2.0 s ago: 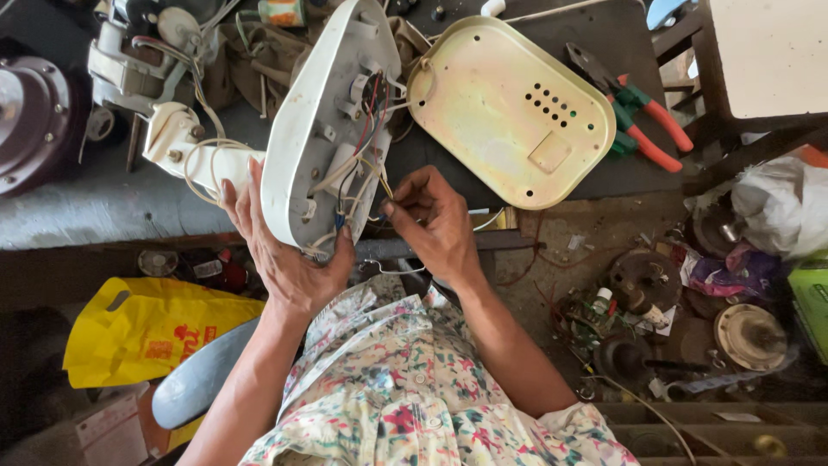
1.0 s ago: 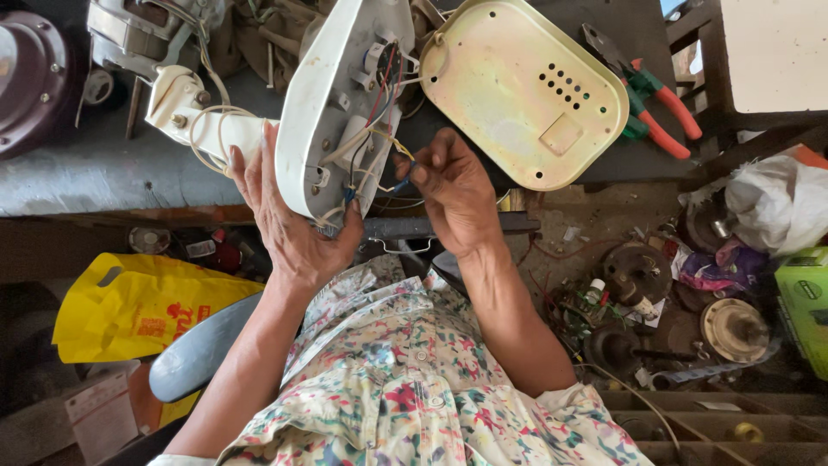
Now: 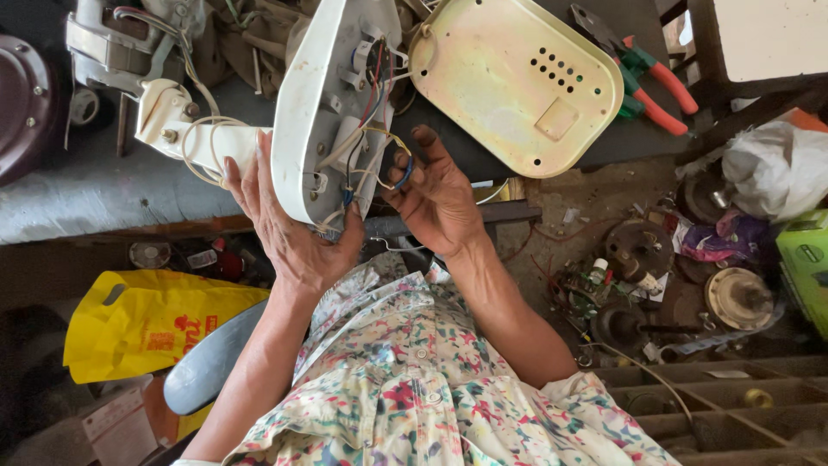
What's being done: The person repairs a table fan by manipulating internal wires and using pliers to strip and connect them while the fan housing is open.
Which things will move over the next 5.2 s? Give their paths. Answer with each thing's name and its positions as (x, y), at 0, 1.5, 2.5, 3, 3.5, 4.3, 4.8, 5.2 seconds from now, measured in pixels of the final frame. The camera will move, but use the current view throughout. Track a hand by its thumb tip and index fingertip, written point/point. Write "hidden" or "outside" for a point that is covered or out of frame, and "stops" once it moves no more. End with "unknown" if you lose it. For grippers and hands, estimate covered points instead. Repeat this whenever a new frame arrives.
white table fan with open base housing: (334, 96) (334, 103) (332, 106) (327, 114) (333, 128) (346, 140) stops
yellow and blue fan wires: (408, 155) (405, 153) (402, 164) (393, 168) (389, 179) (411, 155) (423, 138) (423, 138)
left hand: (350, 204)/(263, 143) (350, 205)/(266, 146) (348, 204)/(268, 144) (346, 203)/(264, 147) (345, 215)/(262, 134) (352, 204)/(287, 119) stops
right hand: (420, 174)/(419, 134) (410, 170)/(419, 125) (404, 186)/(410, 136) (402, 182)/(403, 146) (392, 201)/(402, 143) (423, 157)/(422, 145) (440, 138)/(432, 142) (439, 138)/(436, 124)

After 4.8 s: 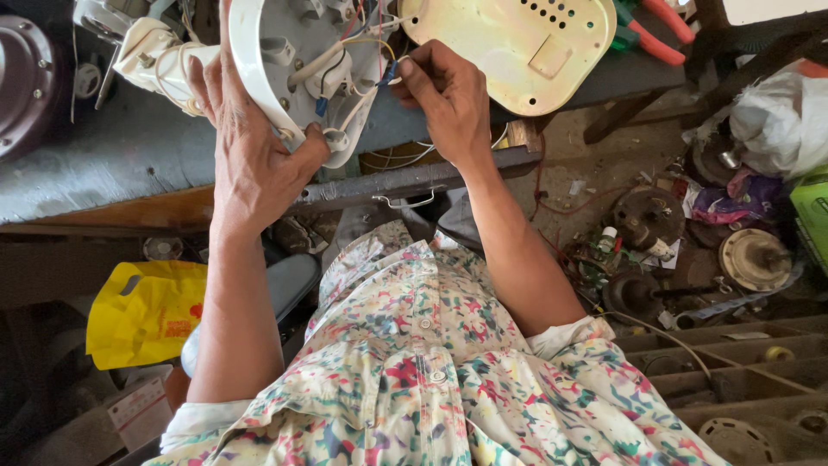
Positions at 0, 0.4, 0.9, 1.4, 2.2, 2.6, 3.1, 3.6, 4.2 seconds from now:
yellow and blue fan wires: (391, 67) (391, 69) (393, 75) (391, 76) (381, 86) (385, 71) stops
left hand: (316, 141)/(229, 25) (317, 136)/(229, 28) (312, 135)/(232, 28) (313, 136)/(233, 23) (314, 136)/(237, 27) (316, 136)/(240, 27) (318, 140)/(238, 33) (319, 144)/(241, 36) (323, 144)/(246, 44)
right hand: (407, 63)/(402, 74) (408, 67)/(403, 50) (410, 82)/(408, 55) (410, 82)/(402, 40) (401, 87)/(397, 32) (403, 67)/(403, 30) (403, 70)/(405, 34) stops

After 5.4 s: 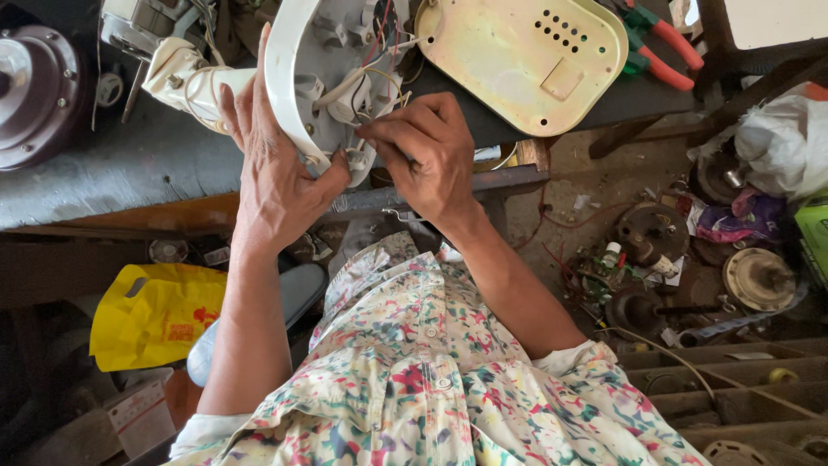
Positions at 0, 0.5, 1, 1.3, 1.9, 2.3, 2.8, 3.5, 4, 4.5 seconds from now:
yellow and blue fan wires: (399, 101) (398, 95) (394, 97) (392, 101) (388, 108) (394, 113) (396, 114) (388, 105) stops
right hand: (371, 138)/(364, 126) (363, 133)/(364, 123) (363, 135)/(365, 120) (363, 146)/(366, 136) (385, 135)/(387, 112) (394, 142)/(393, 118) (395, 136)/(398, 121) (390, 126)/(388, 114) (389, 119)/(379, 113) (387, 142)/(386, 130)

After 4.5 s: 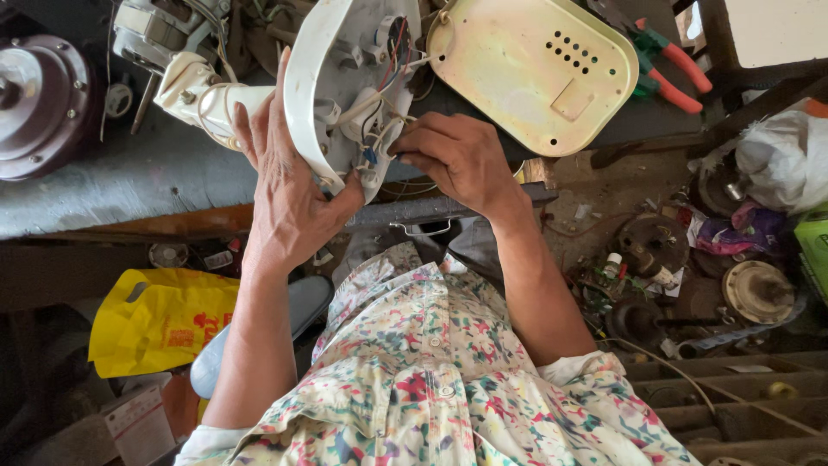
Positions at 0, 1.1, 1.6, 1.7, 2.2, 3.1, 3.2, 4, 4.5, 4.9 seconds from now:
white table fan with open base housing: (342, 88) (348, 80) (347, 82) (347, 83) (349, 84) (353, 84) (354, 83) (357, 67) (357, 68) (350, 66)
yellow and blue fan wires: (404, 122) (405, 110) (411, 117) (416, 120) (419, 121) (422, 119) (422, 118) (418, 130) stops
left hand: (355, 182)/(289, 65) (357, 185)/(288, 63) (359, 189)/(290, 67) (359, 189)/(289, 67) (360, 187)/(292, 67) (360, 188)/(295, 67) (360, 188)/(294, 66) (360, 187)/(297, 79) (366, 190)/(304, 101) (364, 191)/(307, 105)
right hand: (403, 157)/(402, 145) (404, 145)/(403, 127) (372, 173)/(378, 143) (378, 174)/(380, 147) (389, 169)/(391, 153) (390, 165)/(398, 156) (391, 165)/(399, 156) (437, 161)/(435, 149) (432, 160)/(429, 150) (429, 161)/(426, 152)

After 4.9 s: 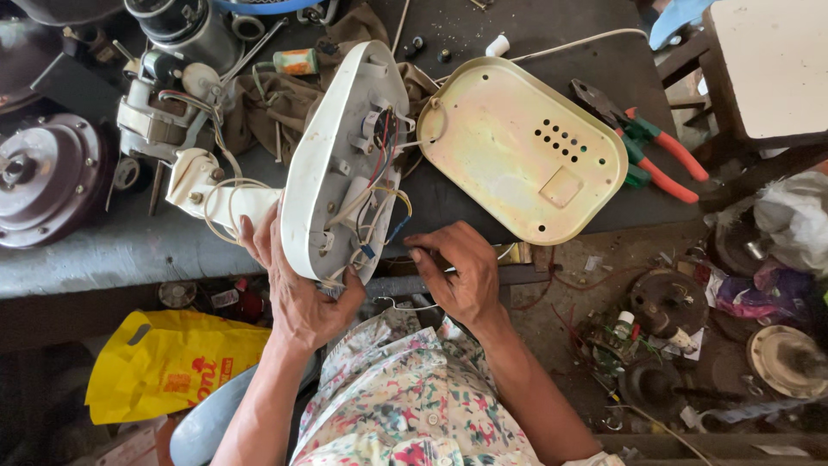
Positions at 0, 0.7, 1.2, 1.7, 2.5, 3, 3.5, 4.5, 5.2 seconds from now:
white table fan with open base housing: (339, 160) (332, 164) (328, 168) (329, 171) (331, 169) (338, 165) (337, 167) (317, 186) (301, 198)

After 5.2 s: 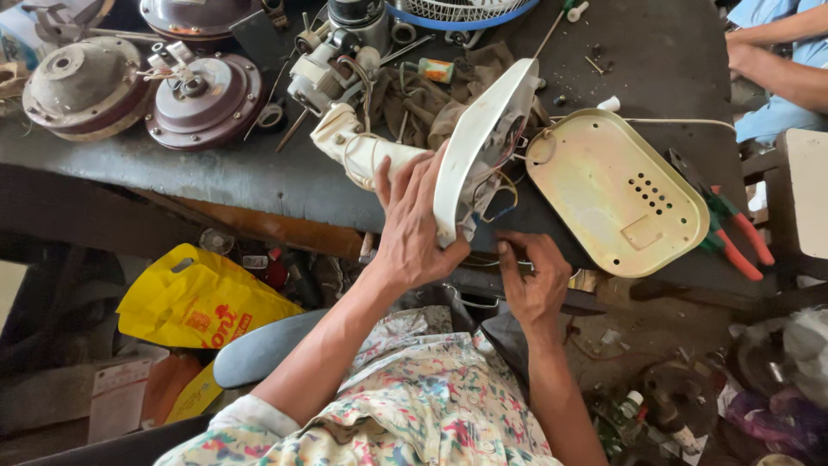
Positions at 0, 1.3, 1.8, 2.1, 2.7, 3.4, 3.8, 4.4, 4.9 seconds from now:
yellow and blue fan wires: (515, 202) (484, 190) (488, 180) (497, 182) (499, 187) (507, 196) stops
pliers with red and green handles: (715, 215) (715, 215) (715, 215) (715, 215) (715, 215) (738, 211) (749, 209) (750, 200) (782, 186)
left hand: (456, 238)/(442, 148) (447, 228)/(416, 155) (495, 291)/(498, 223) (495, 280)/(482, 212) (496, 270)/(471, 207) (498, 276)/(486, 217) (498, 282)/(508, 251) (502, 289)/(514, 248) (503, 294)/(518, 251)
right hand: (501, 242)/(501, 234) (470, 206)/(481, 186) (482, 196)/(482, 189) (491, 200)/(488, 188) (500, 208)/(494, 192) (668, 194)/(674, 172) (761, 221)/(783, 202) (745, 222)/(763, 182) (782, 204)/(794, 185)

